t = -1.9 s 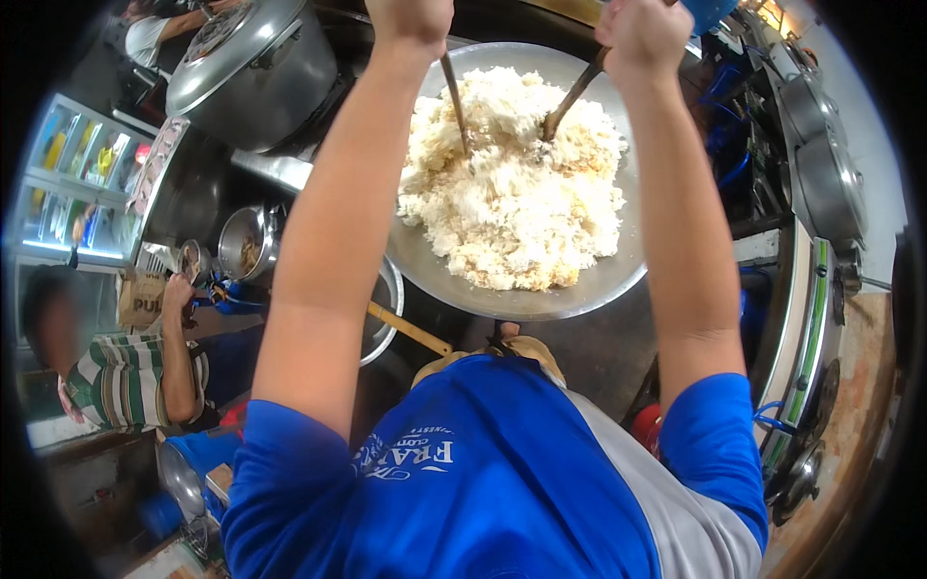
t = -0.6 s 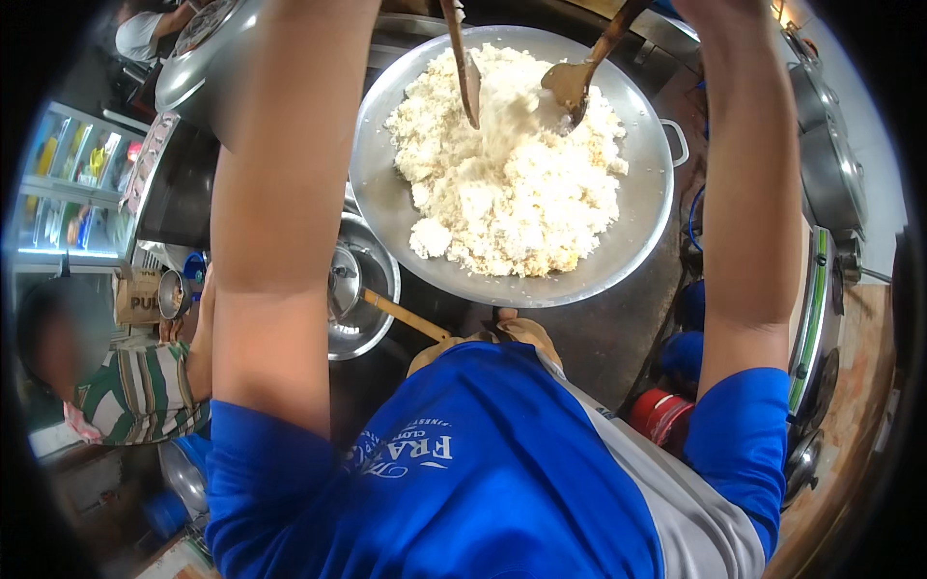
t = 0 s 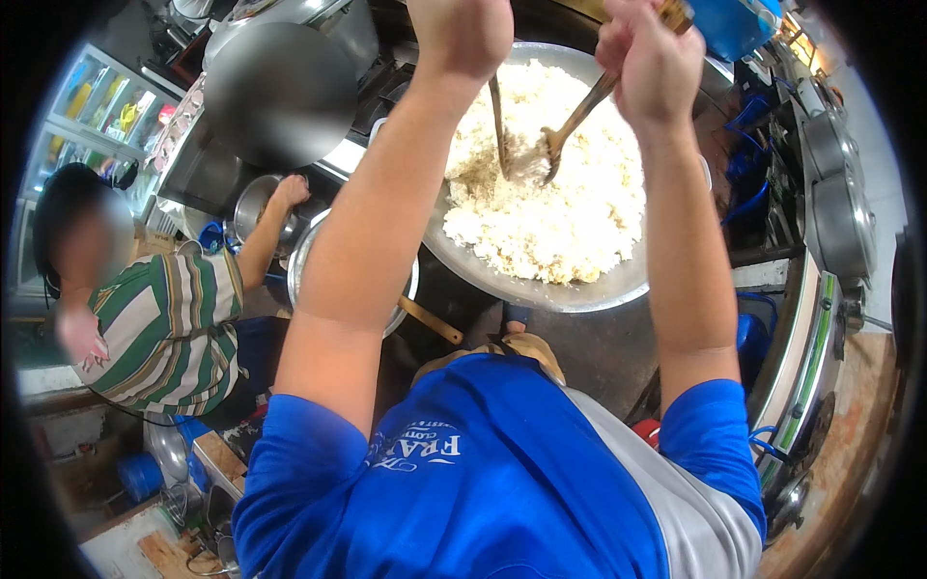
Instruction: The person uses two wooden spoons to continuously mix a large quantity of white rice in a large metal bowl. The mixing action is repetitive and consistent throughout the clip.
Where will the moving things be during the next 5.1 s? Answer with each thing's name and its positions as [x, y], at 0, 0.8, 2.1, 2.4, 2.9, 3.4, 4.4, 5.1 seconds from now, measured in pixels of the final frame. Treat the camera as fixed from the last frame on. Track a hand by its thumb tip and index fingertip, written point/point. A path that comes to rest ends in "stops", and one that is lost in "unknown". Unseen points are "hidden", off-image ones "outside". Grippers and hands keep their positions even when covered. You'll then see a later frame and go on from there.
wooden spoon: [498, 119] [484, 160] [428, 148] [425, 98] [472, 160] [432, 130] [420, 96] [433, 94]
wooden spoon: [585, 109] [536, 145] [470, 139] [505, 78] [515, 158] [528, 111] [491, 144] [510, 157]
left hand: outside [440, 47]/[457, 74] [385, 45]/[395, 78] outside/[385, 4] [424, 57]/[432, 86] outside/[390, 35] [429, 66]/[435, 103] [443, 69]/[449, 102]
right hand: outside/[632, 27] [566, 55]/[567, 79] [471, 59]/[471, 78] outside [524, 85]/[531, 105] [577, 7]/[584, 44] [468, 93]/[472, 109] [529, 79]/[534, 104]

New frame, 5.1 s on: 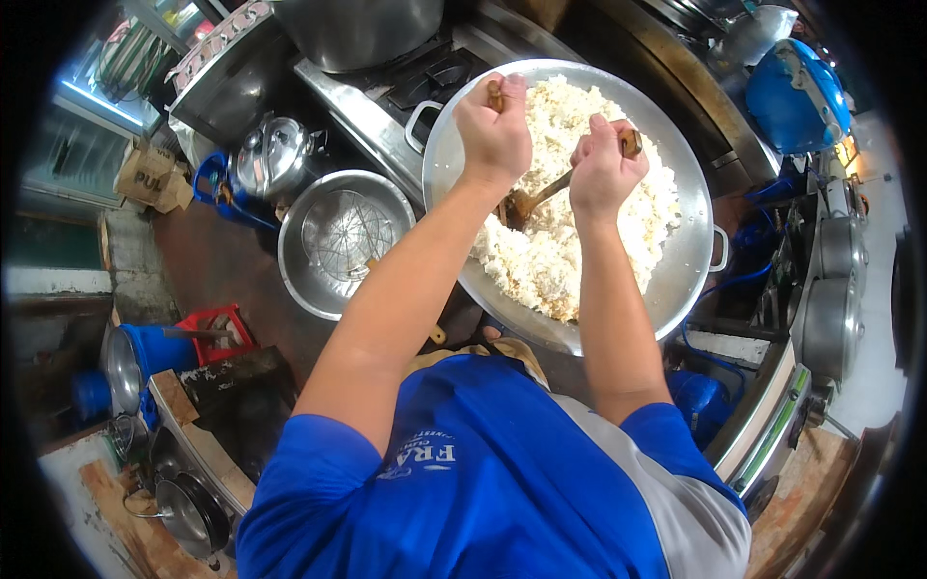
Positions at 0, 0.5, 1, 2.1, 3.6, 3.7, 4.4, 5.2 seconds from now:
wooden spoon: [498, 98] [496, 205] [470, 206] [494, 200] [483, 218] [482, 222] [477, 213] [492, 203]
wooden spoon: [555, 187] [550, 178] [562, 182] [546, 175] [513, 191] [514, 185] [543, 167] [547, 160]
left hand: [517, 76]/[512, 112] [520, 67]/[507, 107] [444, 76]/[443, 118] [506, 63]/[502, 99] [450, 90]/[459, 129] [442, 92]/[453, 127] [446, 89]/[454, 126] [448, 88]/[456, 119]
right hand: [599, 117]/[595, 143] [594, 116]/[595, 140] [633, 121]/[634, 149] [575, 98]/[576, 122] [523, 126]/[521, 142] [515, 120]/[516, 135] [559, 106]/[569, 129] [547, 91]/[550, 111]

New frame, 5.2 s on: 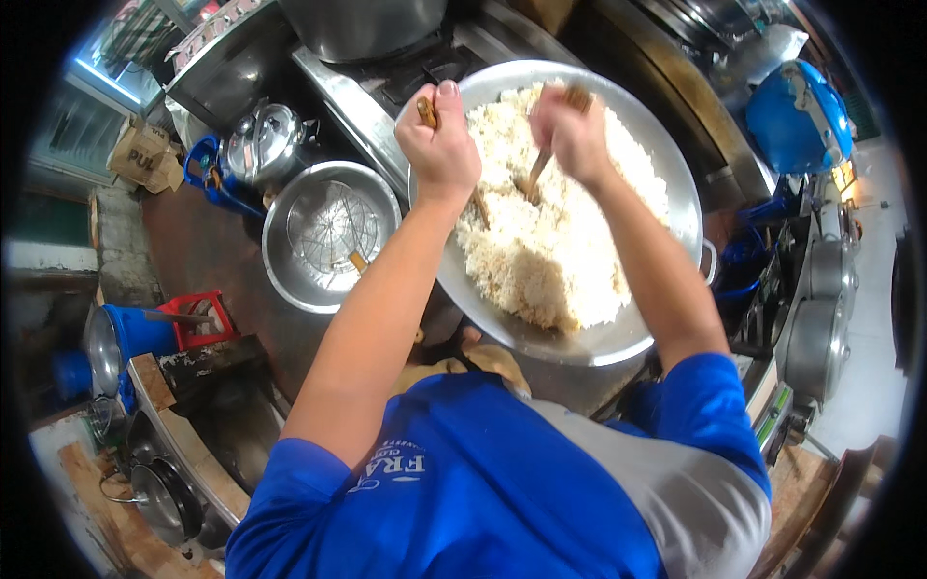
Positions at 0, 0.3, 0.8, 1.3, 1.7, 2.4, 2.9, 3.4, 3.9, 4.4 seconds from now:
wooden spoon: [479, 204] [483, 204] [479, 165] [506, 123] [523, 151] [481, 166] [594, 118] [476, 123] [577, 127] [477, 161]
wooden spoon: [540, 164] [537, 176] [558, 126] [575, 111] [595, 145] [653, 275] [692, 209] [669, 256] [665, 173] [652, 283]
left hand: [444, 82]/[450, 115] [451, 73]/[453, 112] [466, 20]/[455, 61] outside/[502, 12] [554, 27]/[537, 59] [448, 70]/[451, 95] outside [443, 35]/[441, 62] outside/[598, 28] [445, 50]/[444, 77]
right hand: [546, 93]/[548, 113] [532, 116]/[544, 134] [572, 26]/[574, 47] [595, 6]/[598, 30] [639, 76]/[635, 98] [714, 271]/[704, 281] [780, 157]/[770, 179] [722, 254]/[712, 264] [739, 104]/[734, 124] [729, 254]/[722, 268]

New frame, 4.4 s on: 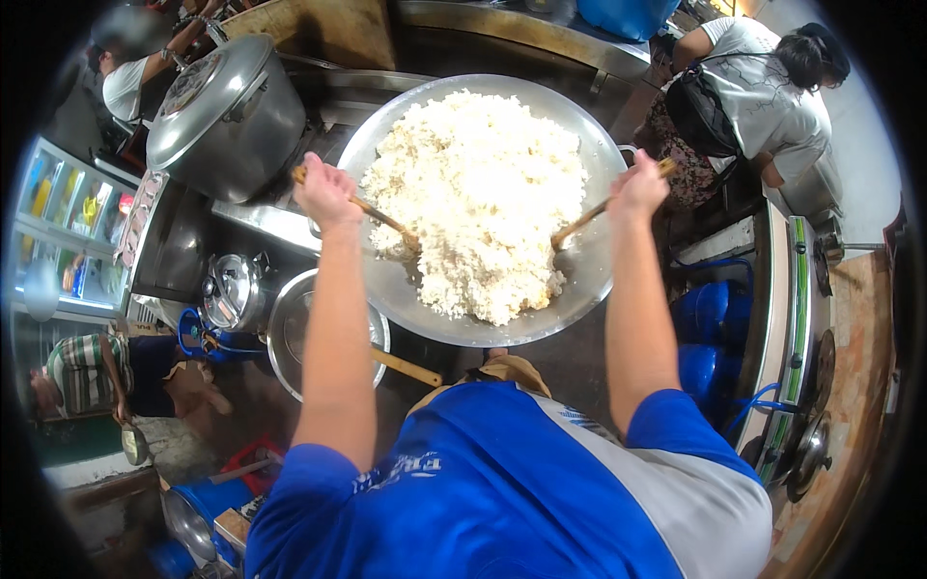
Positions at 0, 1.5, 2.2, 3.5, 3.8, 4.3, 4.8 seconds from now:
wooden spoon: [380, 217] [418, 222] [400, 145] [449, 199] [452, 234] [422, 243] [493, 268]
wooden spoon: [589, 216] [455, 205] [460, 104] [542, 166] [508, 206] [537, 225] [563, 231]
left hand: [302, 151]/[315, 172] [376, 88]/[393, 119] [343, 37]/[356, 73] [418, 65]/[424, 106] [412, 110]/[415, 143] [362, 103]/[371, 150] [463, 155]/[466, 190]
right hand: [637, 142]/[640, 158] [464, 78]/[463, 103] outside/[449, 22] [568, 50]/[573, 86] [514, 103]/[527, 135] [564, 111]/[582, 161] [600, 157]/[601, 184]

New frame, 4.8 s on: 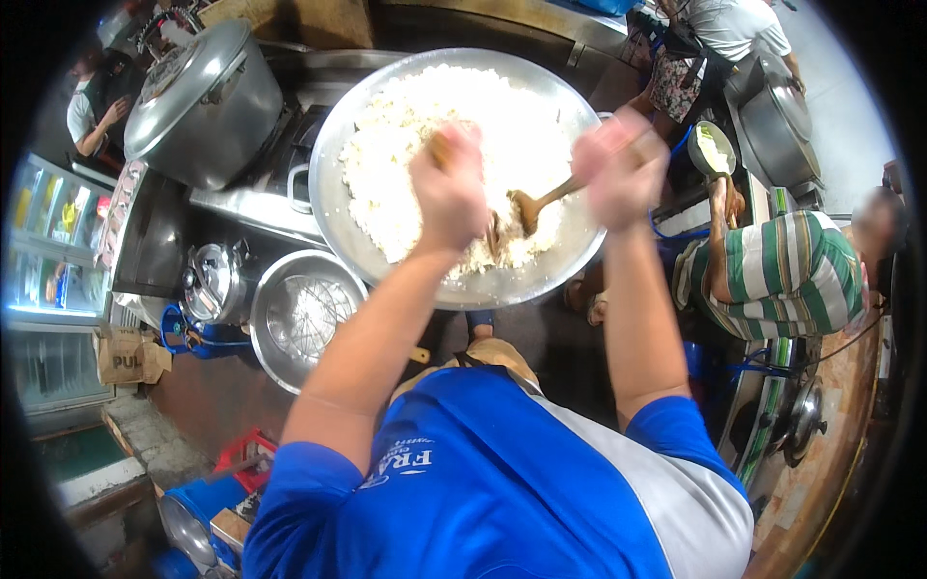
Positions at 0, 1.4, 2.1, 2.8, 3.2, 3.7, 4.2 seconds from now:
wooden spoon: [490, 232] [548, 172] [546, 155] [543, 159] [539, 153] [533, 151] [534, 133]
wooden spoon: [561, 191] [604, 169] [610, 147] [581, 136] [592, 129] [600, 113] [597, 137]
left hand: [454, 116]/[459, 152] [551, 68]/[551, 99] [553, 68]/[545, 87] [565, 71]/[557, 94] [543, 72]/[534, 89] [532, 76]/[528, 91] [521, 38]/[513, 59]
right hand: [596, 116]/[598, 143] [651, 102]/[648, 121] [640, 74]/[636, 97] [616, 70]/[606, 77] [612, 58]/[618, 68] [611, 43]/[614, 53] [625, 71]/[629, 91]

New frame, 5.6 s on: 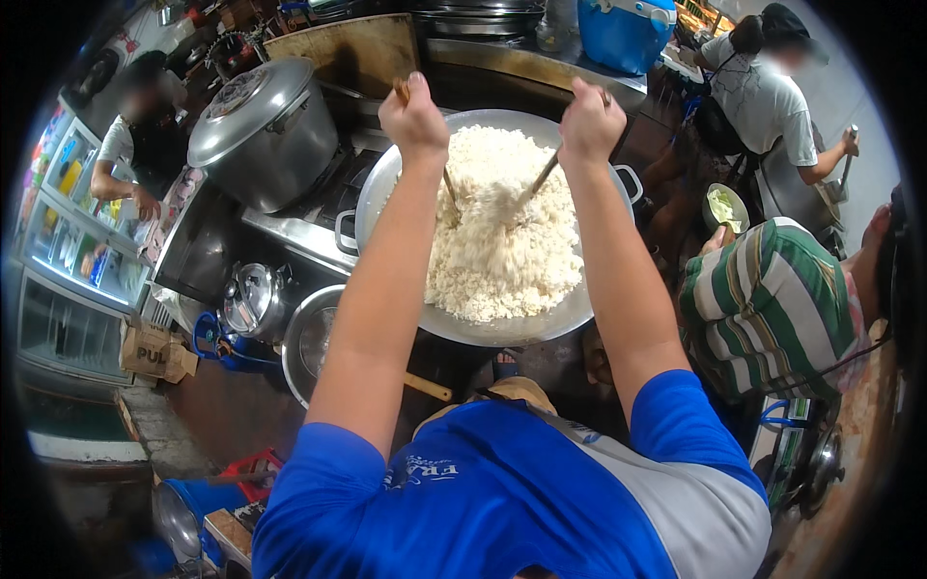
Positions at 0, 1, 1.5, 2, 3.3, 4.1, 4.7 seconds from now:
wooden spoon: [446, 179] [435, 179] [360, 160] [428, 164] [430, 130] [449, 185] [389, 196]
wooden spoon: [545, 174] [552, 170] [622, 177] [544, 162] [540, 122] [555, 175] [585, 202]
left hand: [412, 75]/[426, 101] [392, 109]/[398, 128] [327, 81]/[324, 101] [391, 110]/[397, 131] [377, 48]/[382, 75] [413, 115]/[419, 136] [334, 159]/[346, 179]
right hand: [578, 81]/[584, 104] [584, 100]/[589, 119] [658, 113]/[663, 132] [580, 114]/[585, 134] [565, 40]/[582, 65] [591, 101]/[597, 116] [635, 170]/[630, 180]

